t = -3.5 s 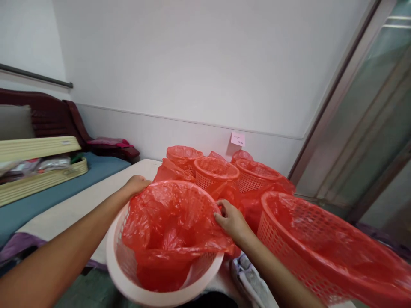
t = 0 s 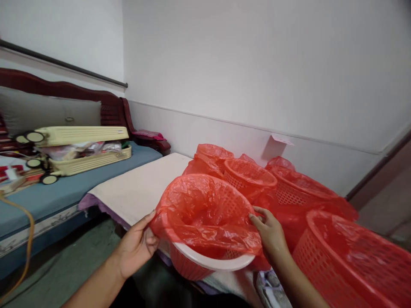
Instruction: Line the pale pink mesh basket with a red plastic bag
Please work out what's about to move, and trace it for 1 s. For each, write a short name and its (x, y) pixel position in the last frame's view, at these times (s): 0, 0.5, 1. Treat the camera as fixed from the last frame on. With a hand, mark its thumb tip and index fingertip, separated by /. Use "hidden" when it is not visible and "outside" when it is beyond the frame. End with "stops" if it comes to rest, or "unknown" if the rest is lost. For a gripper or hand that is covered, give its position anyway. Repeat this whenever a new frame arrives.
left hand: (158, 215)/(159, 209) (163, 238)/(164, 231) (188, 256)/(185, 255)

